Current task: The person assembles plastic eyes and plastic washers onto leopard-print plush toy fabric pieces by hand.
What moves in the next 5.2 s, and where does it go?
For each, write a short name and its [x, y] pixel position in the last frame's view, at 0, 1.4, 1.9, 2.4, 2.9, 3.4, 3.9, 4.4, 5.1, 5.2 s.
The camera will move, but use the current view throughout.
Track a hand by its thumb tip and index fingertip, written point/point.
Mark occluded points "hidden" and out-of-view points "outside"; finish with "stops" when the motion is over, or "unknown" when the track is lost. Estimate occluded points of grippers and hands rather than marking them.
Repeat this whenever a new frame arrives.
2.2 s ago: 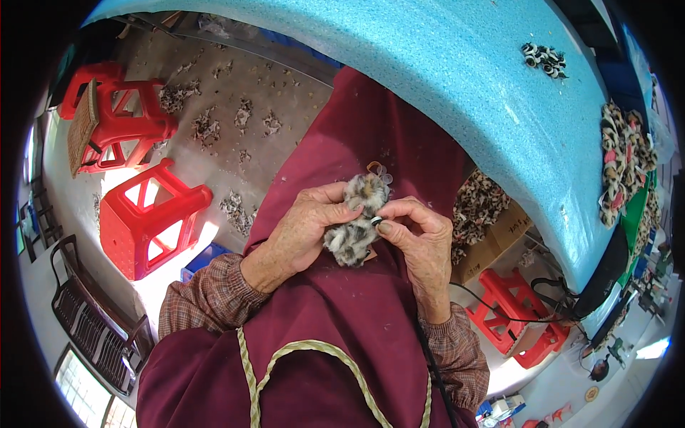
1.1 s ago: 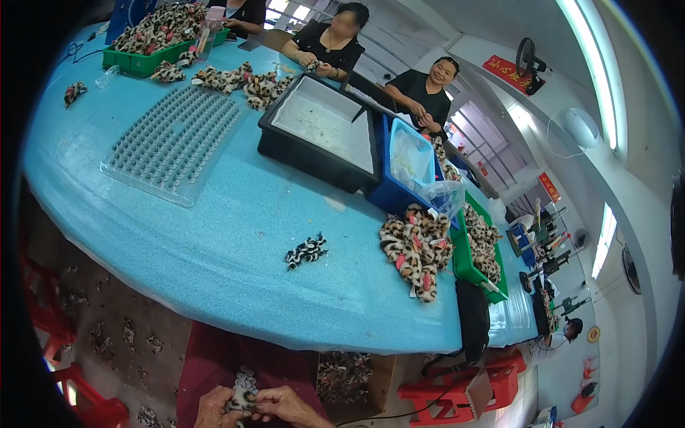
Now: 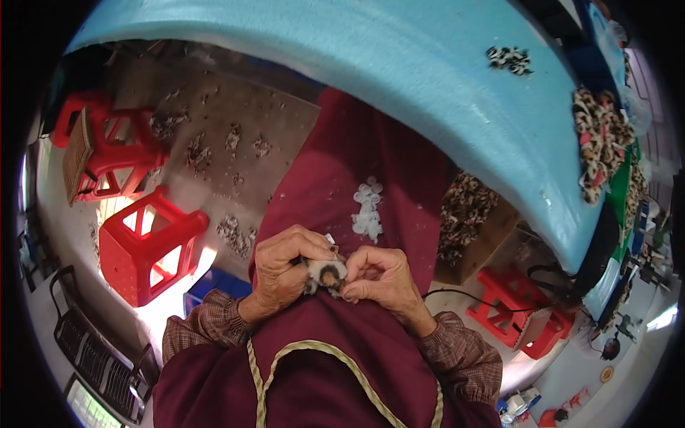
leopard-print plush fabric piece: [325, 275] [331, 290] [335, 295] [335, 295] [335, 292] [335, 287] [334, 285] [331, 289] [331, 277] [340, 268]
translucent plastic washer: hidden hidden [379, 220] [334, 270] [334, 271] hidden hidden hidden hidden hidden
left hand: [317, 263]/[324, 256] [318, 281]/[323, 277] [315, 292]/[329, 288] [321, 285]/[328, 282] [318, 280]/[327, 275] [324, 281]/[335, 259] [326, 283]/[334, 265] [332, 295]/[332, 274] [322, 272]/[338, 262] [334, 253]/[347, 249]
right hand: [339, 288]/[345, 280] [388, 199]/[383, 190] [384, 219]/[375, 211] [340, 266]/[331, 261] [342, 271]/[335, 266] [344, 268]/[345, 268] [339, 293]/[346, 274] [336, 295]/[345, 283] [345, 246]/[341, 243] [358, 250]/[353, 237]

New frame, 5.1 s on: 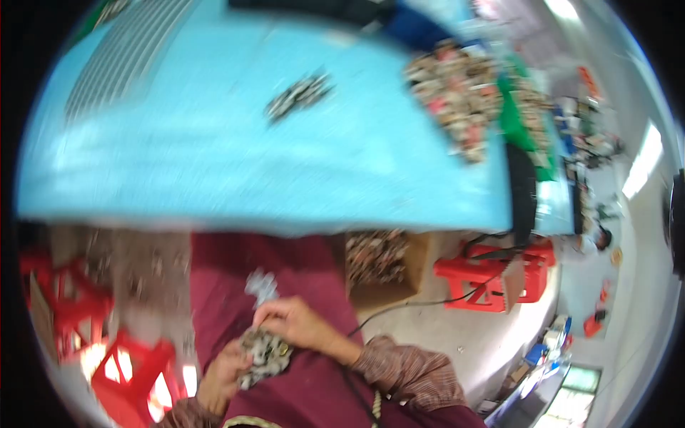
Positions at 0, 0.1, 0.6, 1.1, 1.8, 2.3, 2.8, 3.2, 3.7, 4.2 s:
leopard-print plush fabric piece: [263, 356] [267, 345] [337, 302] hidden hidden hidden hidden hidden hidden hidden
leopard-print plush fabric piece: hidden hidden hidden hidden [497, 105] [341, 246] [277, 298] [272, 306] [273, 296] [260, 301]
left hand: [250, 356]/[265, 340] [253, 337]/[267, 326] [284, 331]/[290, 320] [269, 315]/[271, 309] [258, 314]/[260, 309] [321, 312]/[300, 233] [279, 310]/[264, 287] [280, 334]/[257, 289] [275, 315]/[254, 286] [254, 291]/[238, 285]
right hand: [262, 326]/[259, 324] [274, 325]/[266, 315] [361, 293]/[357, 283] [554, 171]/[553, 167] [507, 110]/[512, 101] [368, 250]/[395, 205] [286, 295]/[280, 262] [292, 292]/[300, 288] [295, 299]/[314, 299] [276, 309]/[268, 286]

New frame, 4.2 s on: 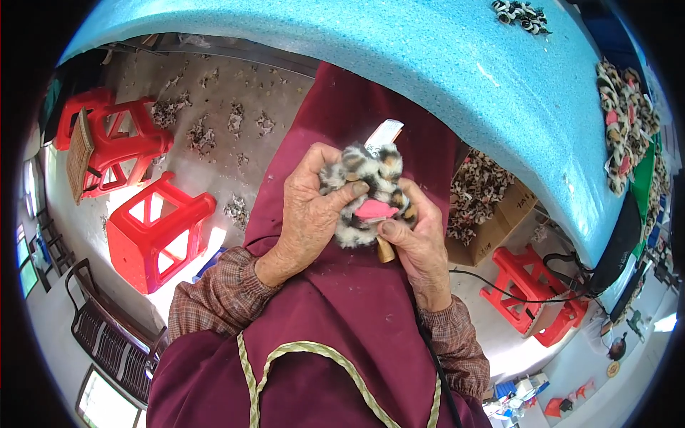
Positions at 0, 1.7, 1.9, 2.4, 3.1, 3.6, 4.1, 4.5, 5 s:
leopard-print plush fabric piece: [366, 196] [382, 217] [388, 210] [384, 208] [381, 220] [371, 202] [377, 211] [377, 209] [363, 196]
left hand: [365, 182]/[348, 166] [369, 196]/[367, 209] [371, 203]/[367, 213] [368, 197]/[360, 184] [370, 199]/[367, 215] [369, 201]/[362, 209] [369, 218]/[380, 191] [377, 217]/[375, 187] [361, 189]/[350, 185]
right hand: [385, 214]/[382, 183] [373, 221]/[379, 203] [379, 212]/[395, 199] [369, 217]/[373, 202] [371, 225]/[373, 211] [368, 207]/[376, 190] [400, 210]/[398, 192] [400, 212]/[402, 212] [406, 212]/[414, 210]

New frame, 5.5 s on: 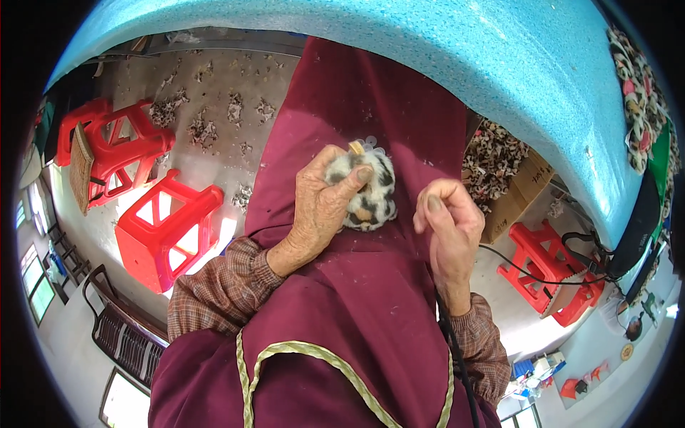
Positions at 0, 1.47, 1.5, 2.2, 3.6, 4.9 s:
leopard-print plush fabric piece: [364, 189] [359, 219] [361, 217] [365, 220] [377, 220] [335, 217]
left hand: [366, 164]/[355, 169] [376, 229]/[378, 194] [373, 212]/[381, 193] [362, 193]/[381, 194] [378, 188]/[389, 189] [327, 191]/[341, 187]
right hand: [425, 198]/[420, 193] [408, 193]/[406, 178] [418, 189]/[419, 169] [404, 197]/[398, 192] [418, 186]/[414, 185] [465, 159]/[465, 147]

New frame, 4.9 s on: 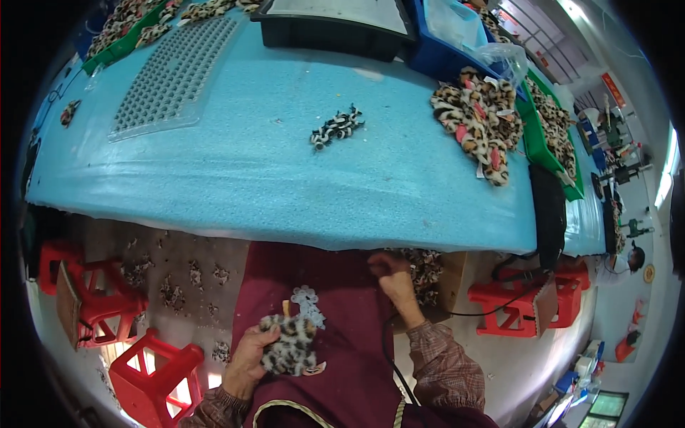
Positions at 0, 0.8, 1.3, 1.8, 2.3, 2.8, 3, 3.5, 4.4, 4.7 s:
leopard-print plush fabric piece: [289, 343] [292, 337] [290, 338] [293, 341] [299, 346] [297, 349] [298, 349] [298, 342] [304, 346] [310, 343]
black plastic toy eye: hidden hidden [360, 119] [350, 327] [315, 328] [313, 330] [314, 330] [322, 325] [316, 339] hidden
left hand: [278, 327]/[287, 323] [279, 320]/[288, 318] [275, 318]/[287, 314] [279, 321]/[292, 321] [287, 325]/[300, 327] [288, 326]/[301, 327] [289, 327]/[302, 326] [291, 324]/[298, 321] [312, 346]/[307, 330] [317, 349]/[308, 332]
right hand: [375, 269]/[370, 261] [373, 101]/[375, 102] [361, 113]/[365, 113] [353, 322]/[344, 309] [318, 331]/[314, 321] [316, 332]/[312, 322] [316, 332]/[312, 323] [323, 329]/[321, 319] [320, 338]/[318, 332] [323, 339]/[316, 334]

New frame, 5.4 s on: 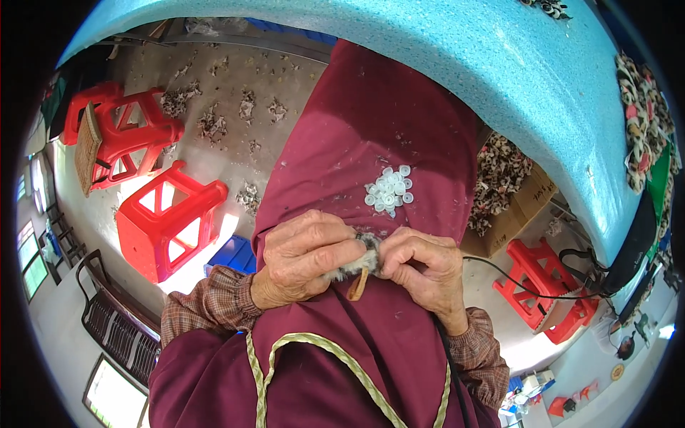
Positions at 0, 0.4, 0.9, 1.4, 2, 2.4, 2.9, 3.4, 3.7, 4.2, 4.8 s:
leopard-print plush fabric piece: [359, 260] [362, 289] [366, 287] [367, 286] [363, 286] [363, 284] [363, 271] [354, 224] [352, 214] [350, 197] [347, 179]
translucent plastic washer: hidden hidden [407, 191] [378, 231] [364, 257] [363, 259] hidden hidden hidden hidden hidden
left hand: [350, 263]/[357, 245] [350, 279]/[363, 276] [349, 274]/[361, 275] [347, 283]/[360, 279] [345, 276]/[358, 274] [346, 275]/[359, 271] [339, 261]/[352, 256] [353, 225]/[355, 217] [362, 187]/[367, 179] [357, 189]/[362, 178] [343, 183]/[341, 164]
right hand: [379, 269]/[386, 267] [402, 243]/[400, 239] [408, 197]/[411, 188] [387, 227]/[383, 213] [369, 262]/[358, 243] [373, 257]/[363, 241] [369, 246]/[366, 232] [364, 217]/[365, 207] [370, 202]/[375, 196] [374, 203]/[376, 197] [341, 189]/[349, 177]

